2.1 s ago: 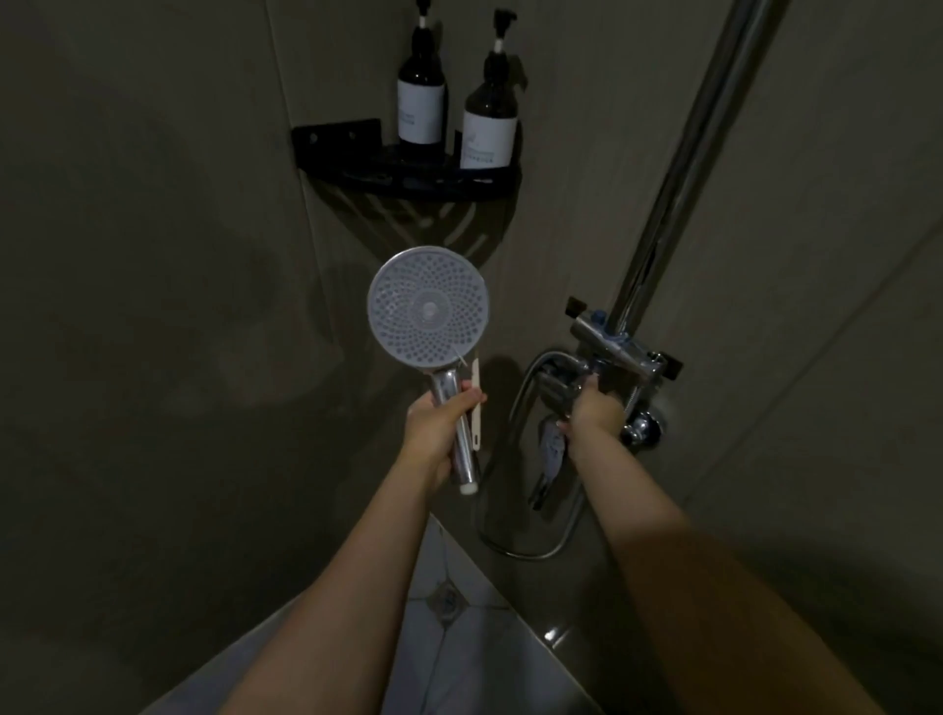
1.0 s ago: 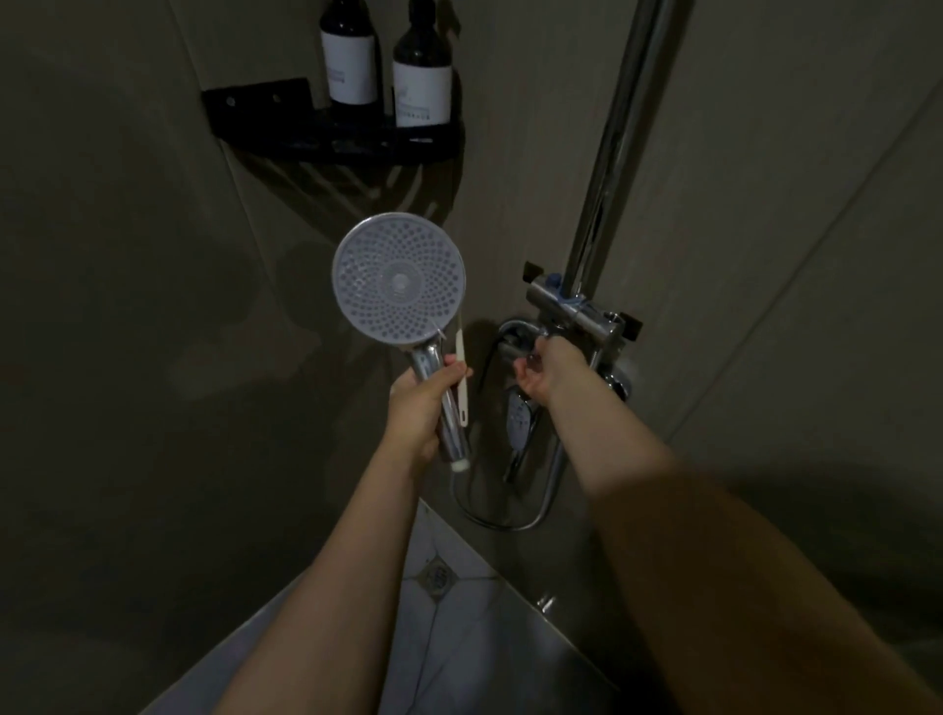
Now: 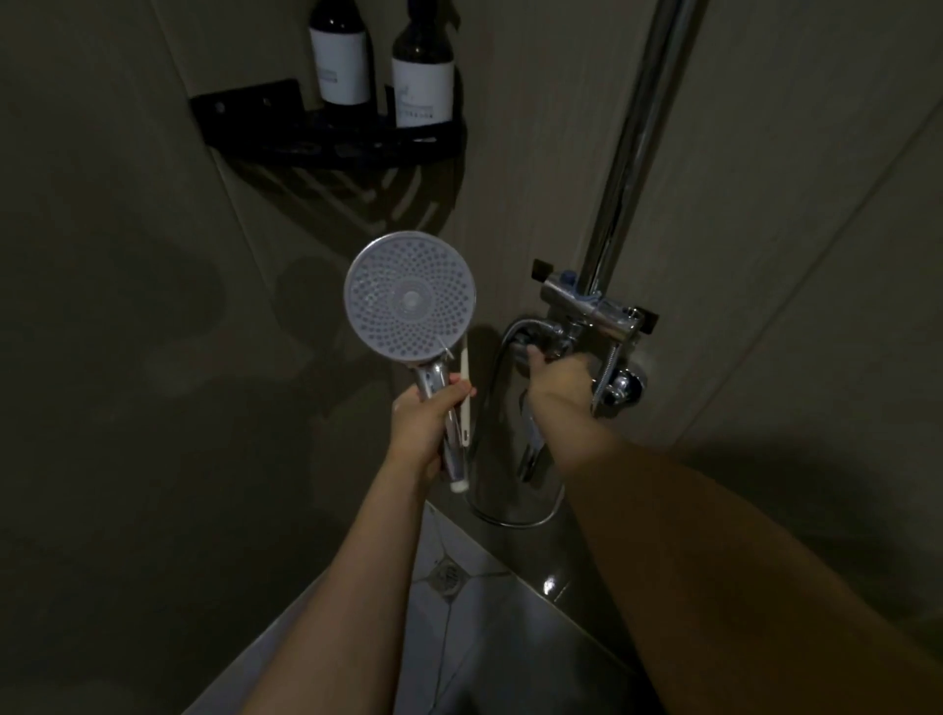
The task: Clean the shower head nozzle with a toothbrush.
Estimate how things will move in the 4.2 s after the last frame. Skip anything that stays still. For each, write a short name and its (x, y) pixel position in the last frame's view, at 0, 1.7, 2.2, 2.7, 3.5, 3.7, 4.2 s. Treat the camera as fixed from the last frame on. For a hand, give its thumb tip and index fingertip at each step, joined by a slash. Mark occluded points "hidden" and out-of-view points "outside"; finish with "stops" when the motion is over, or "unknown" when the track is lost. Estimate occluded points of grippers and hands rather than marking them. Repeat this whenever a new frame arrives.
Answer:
round chrome handheld shower head: (414, 317) (421, 421) (390, 416) (402, 419) (382, 404) (380, 406) (382, 374)
white toothbrush: (464, 389) (469, 475) (509, 491) (546, 506) (473, 442) (480, 440) (472, 375)
left hand: (468, 386)/(464, 379) (472, 473)/(467, 467) (446, 457)/(443, 455) (456, 462)/(453, 460) (444, 450)/(441, 444) (441, 452)/(440, 448) (441, 426)/(440, 422)
right hand: (540, 349)/(568, 365) (468, 487)/(453, 484) unknown

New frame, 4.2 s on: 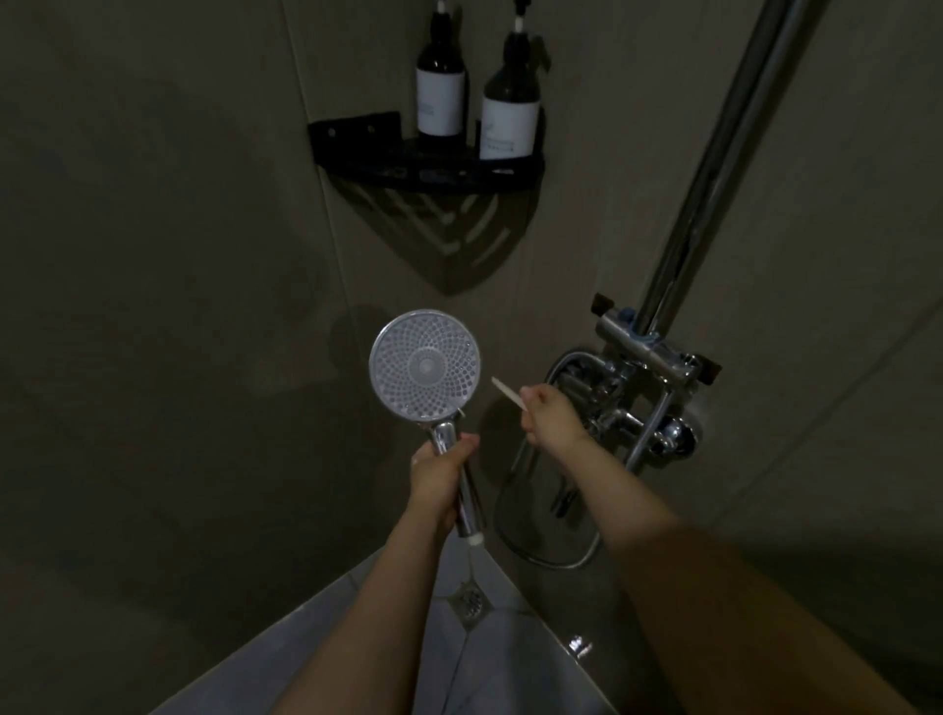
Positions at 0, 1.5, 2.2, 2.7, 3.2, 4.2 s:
round chrome handheld shower head: (430, 383) (422, 235) (426, 251) (428, 242) stops
white toothbrush: (516, 398) (437, 215) (486, 179) (440, 226) (492, 167) (513, 172)
left hand: (478, 442)/(477, 439) (459, 321)/(440, 320) (461, 335)/(442, 334) stops
right hand: (521, 391)/(517, 405) (454, 230)/(457, 259) (487, 200)/(486, 239) (467, 221)/(466, 250) (506, 186)/(501, 219) (521, 190)/(518, 225)

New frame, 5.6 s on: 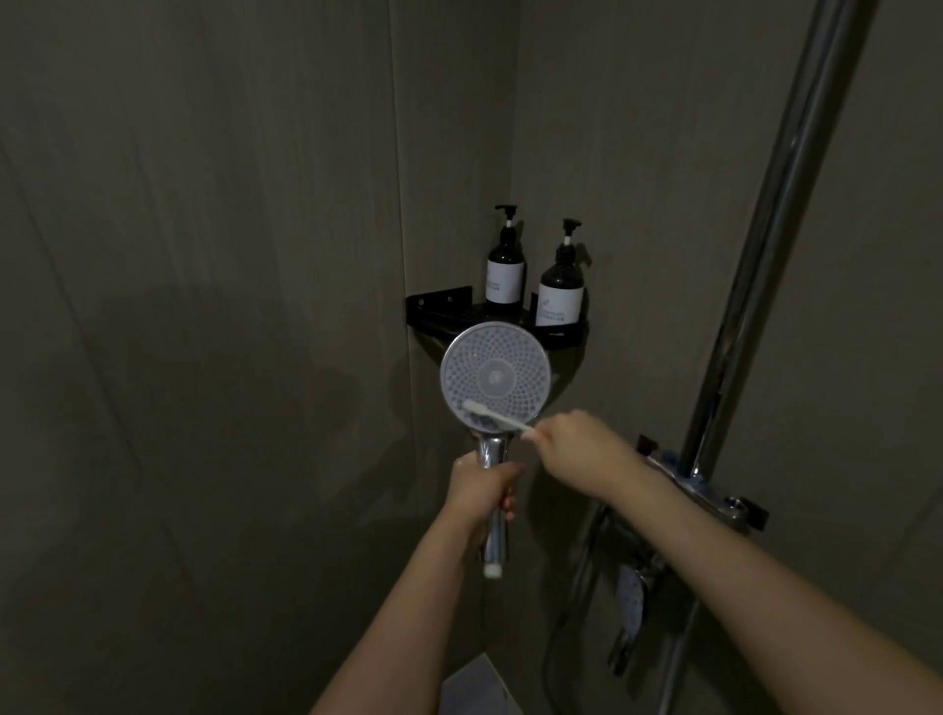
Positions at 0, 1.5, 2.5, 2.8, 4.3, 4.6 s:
round chrome handheld shower head: (495, 394) (485, 392) (518, 396) (518, 398) stops
white toothbrush: (513, 423) (542, 425) (551, 353) (527, 398) (527, 385) (520, 436)
left hand: (520, 470)/(507, 468) (514, 467)/(500, 465) (530, 474)/(518, 473) (529, 480)/(519, 478) stops
right hand: (534, 416)/(537, 440) (552, 424)/(569, 457) (549, 376)/(553, 406) (545, 392)/(552, 418) (529, 394)/(550, 432) (531, 430)/(555, 454)

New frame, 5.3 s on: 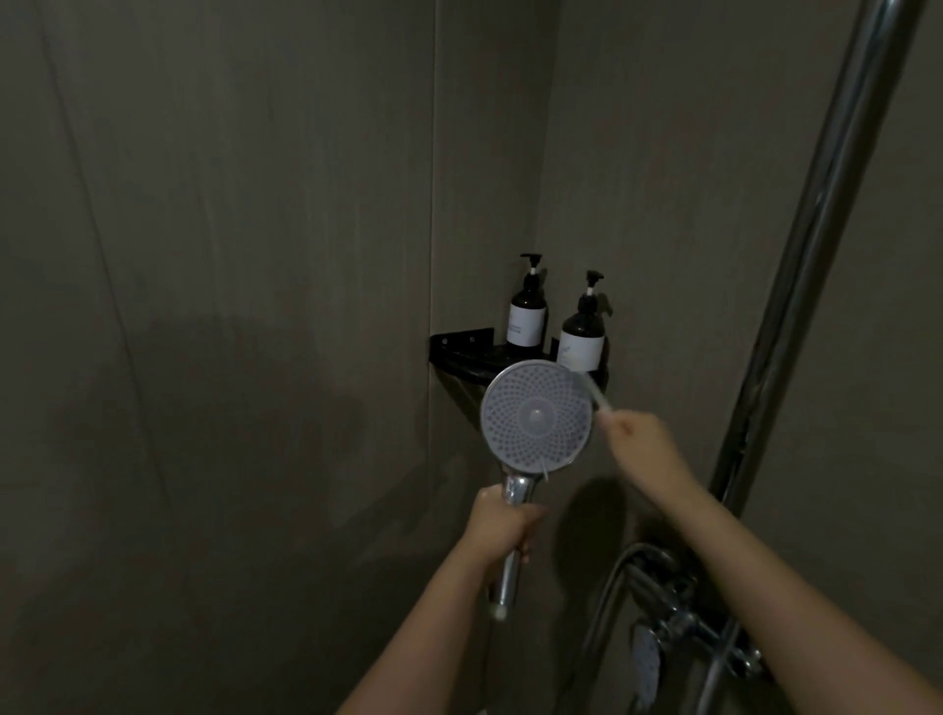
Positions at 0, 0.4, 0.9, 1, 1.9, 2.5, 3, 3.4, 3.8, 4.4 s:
round chrome handheld shower head: (533, 432) (537, 427) (530, 418) (524, 413) (526, 368) (541, 369) (524, 365) (497, 347) (487, 351) (492, 364)
white toothbrush: (601, 401) (559, 479) (578, 449) (592, 422) (568, 439) (557, 469) (561, 523) (559, 517) (589, 507) (588, 455)
left hand: (541, 512)/(527, 511) (547, 508)/(536, 509) (550, 491)/(534, 497) (535, 452)/(533, 488) (476, 395)/(546, 437) (481, 397)/(558, 438) (495, 397)/(547, 436) (477, 381)/(522, 419) (468, 386)/(512, 424) (470, 396)/(516, 437)
right hand: (592, 422)/(604, 455) (571, 465)/(590, 493) (587, 459)/(613, 486) (597, 436)/(609, 469) (576, 440)/(589, 469) (569, 461)/(588, 487) (576, 511)/(601, 533) (574, 502)/(600, 525) (596, 497)/(607, 513) (598, 456)/(612, 484)

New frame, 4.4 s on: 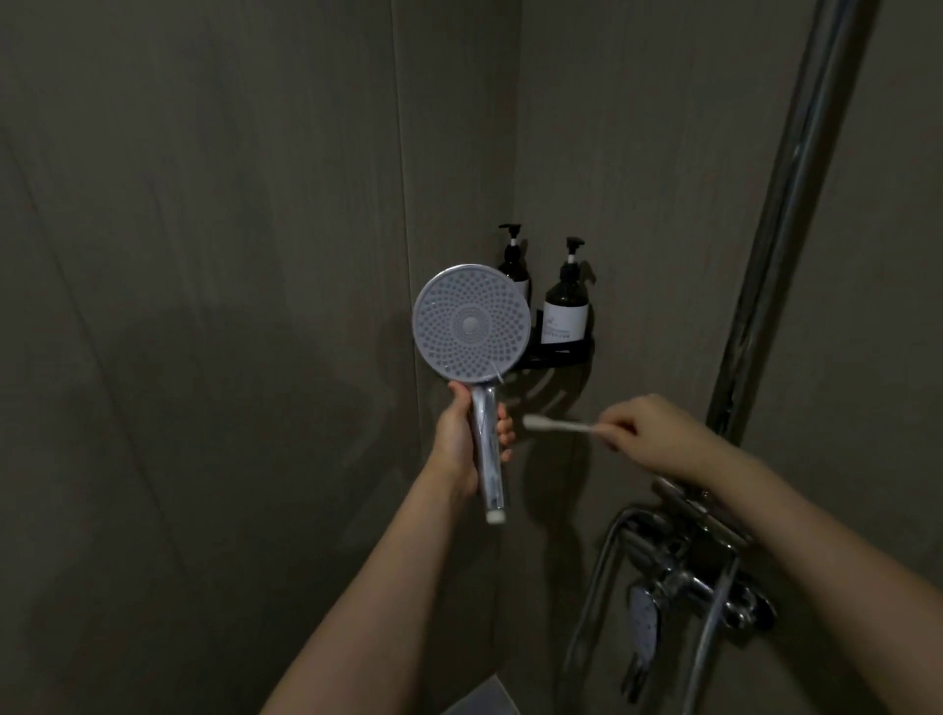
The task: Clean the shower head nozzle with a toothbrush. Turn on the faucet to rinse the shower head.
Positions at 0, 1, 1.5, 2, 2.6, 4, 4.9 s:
round chrome handheld shower head: (473, 341) (521, 356) (469, 320) (436, 270) (425, 272) (512, 485) (557, 628)
white toothbrush: (575, 426) (559, 299) (539, 280) (499, 310) (483, 338) (510, 358) hidden
left hand: (454, 375)/(502, 413) (490, 384)/(526, 432) (444, 349)/(482, 392) (416, 297)/(447, 331) (406, 297)/(434, 329) (508, 525)/(518, 529) (556, 654)/(561, 668)
right hand: (585, 427)/(600, 453) (564, 312)/(561, 334) (555, 301)/(543, 308) (495, 311)/(504, 313) (492, 345)/(495, 336) (534, 478)/(539, 470) (583, 643)/(602, 620)

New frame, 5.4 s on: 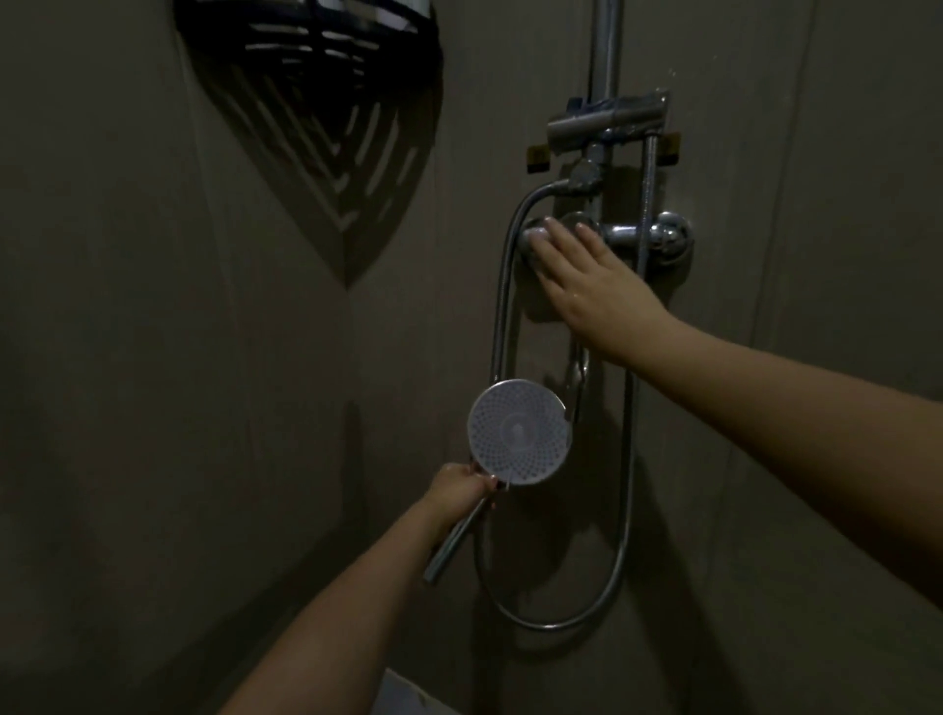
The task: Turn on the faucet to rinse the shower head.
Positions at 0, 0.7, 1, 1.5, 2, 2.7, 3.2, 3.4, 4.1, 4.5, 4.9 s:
round chrome handheld shower head: (513, 445) (555, 448) (559, 461) (562, 480) (564, 482) (561, 486) (550, 493) (555, 478) (554, 482) (570, 508) (581, 519)
left hand: (501, 479)/(504, 491) (522, 467)/(515, 482) (523, 475)/(516, 491) (537, 476)/(510, 506) (541, 478)/(514, 505) (549, 471)/(513, 504) (548, 471)/(504, 500) (545, 467)/(506, 497) (616, 508)/(600, 446) (559, 435)/(546, 445) (571, 450)/(559, 440)
right hand: (566, 299)/(533, 250) (553, 294)/(548, 267) (551, 340)/(515, 298) (581, 368)/(621, 333) (571, 262)/(591, 226) (584, 432)/(597, 426) (543, 448)/(551, 414) (568, 426)/(584, 424) (612, 436)/(612, 464) (586, 428)/(583, 459) (565, 426)/(579, 453)

